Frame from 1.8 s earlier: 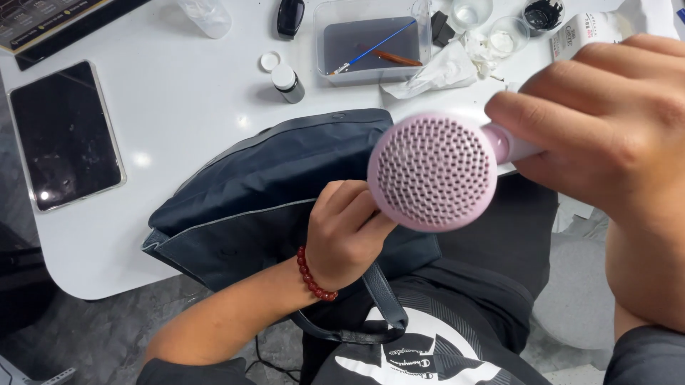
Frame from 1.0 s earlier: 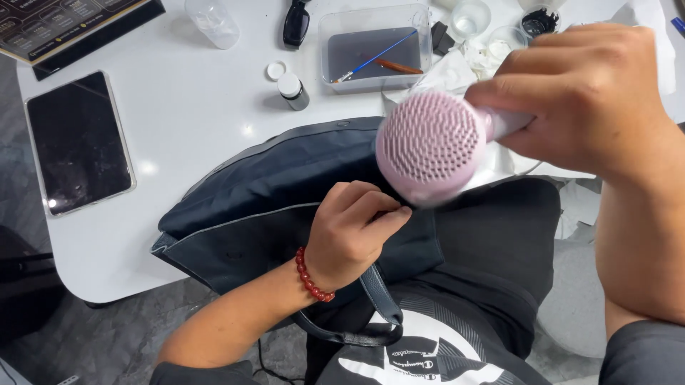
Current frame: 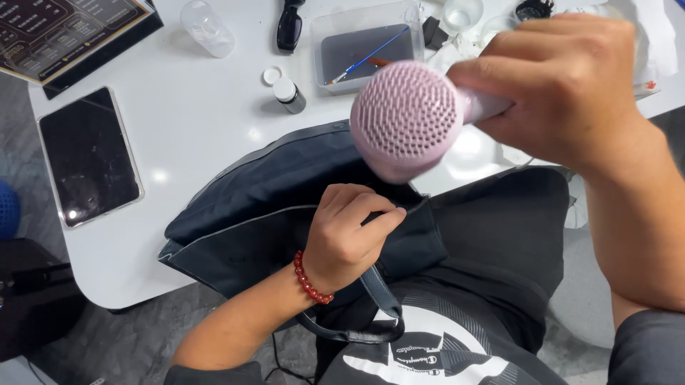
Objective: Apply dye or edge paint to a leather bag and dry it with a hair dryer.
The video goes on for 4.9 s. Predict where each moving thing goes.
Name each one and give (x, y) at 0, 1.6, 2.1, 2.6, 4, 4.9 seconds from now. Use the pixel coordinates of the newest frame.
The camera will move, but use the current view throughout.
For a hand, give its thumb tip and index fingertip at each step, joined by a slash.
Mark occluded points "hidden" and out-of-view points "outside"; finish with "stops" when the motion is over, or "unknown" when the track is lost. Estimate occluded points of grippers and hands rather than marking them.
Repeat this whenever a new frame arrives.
pink and white hair dryer: (415, 121) hidden hidden hidden (459, 185) (410, 166)
dark navy leather bag: (300, 214) (272, 206) (272, 207) (271, 207) (279, 204) (290, 205)
left hand: (391, 218)/(401, 213) (393, 224)/(397, 211) (392, 229)/(396, 216) (392, 226)/(397, 214) (386, 232)/(386, 221) (388, 242)/(390, 232)

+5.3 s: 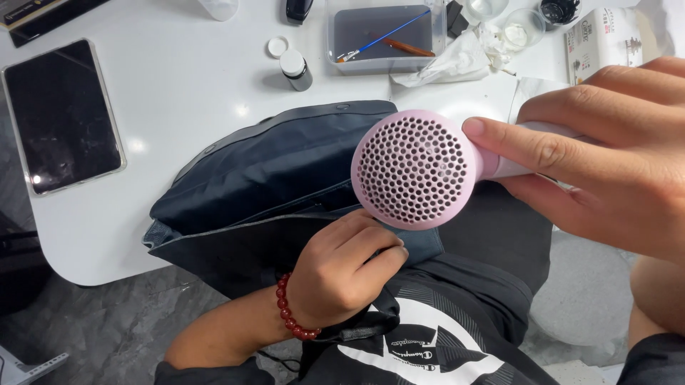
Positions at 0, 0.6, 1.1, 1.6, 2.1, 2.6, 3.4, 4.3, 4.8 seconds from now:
pink and white hair dryer: (426, 168) (422, 121) (421, 103) (431, 122) (433, 99) (414, 148) (441, 78) (442, 100) (465, 153)
left hand: (394, 257)/(396, 249) (398, 258)/(400, 250) (399, 258)/(399, 252) (395, 261)/(398, 254) (398, 259)/(400, 254) (396, 258)/(399, 256) (395, 256)/(399, 254) (394, 251)/(398, 253) (398, 240)/(392, 224)
right hand: (501, 179)/(471, 128) (487, 145)/(472, 90) (473, 126)/(468, 70) (482, 140)/(470, 84) (490, 118)/(479, 63) (485, 152)/(460, 104) (487, 109)/(493, 43) (495, 121)/(488, 58) (529, 165)/(516, 111)

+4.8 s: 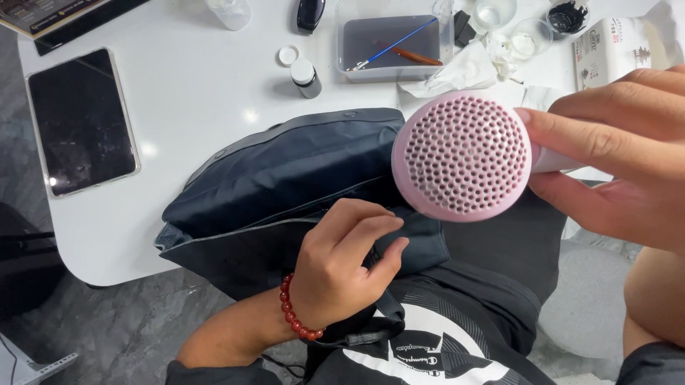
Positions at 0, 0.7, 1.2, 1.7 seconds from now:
pink and white hair dryer: (467, 156) (474, 95) (510, 132) hidden
dark navy leather bag: (300, 214) (310, 213) (309, 210) (272, 191)
left hand: (401, 242)/(395, 225) (403, 235)/(403, 210) (399, 246)/(415, 231) (384, 233)/(389, 221)
right hand: (530, 169)/(515, 115) (500, 138)/(521, 86) (535, 165)/(552, 112) unknown

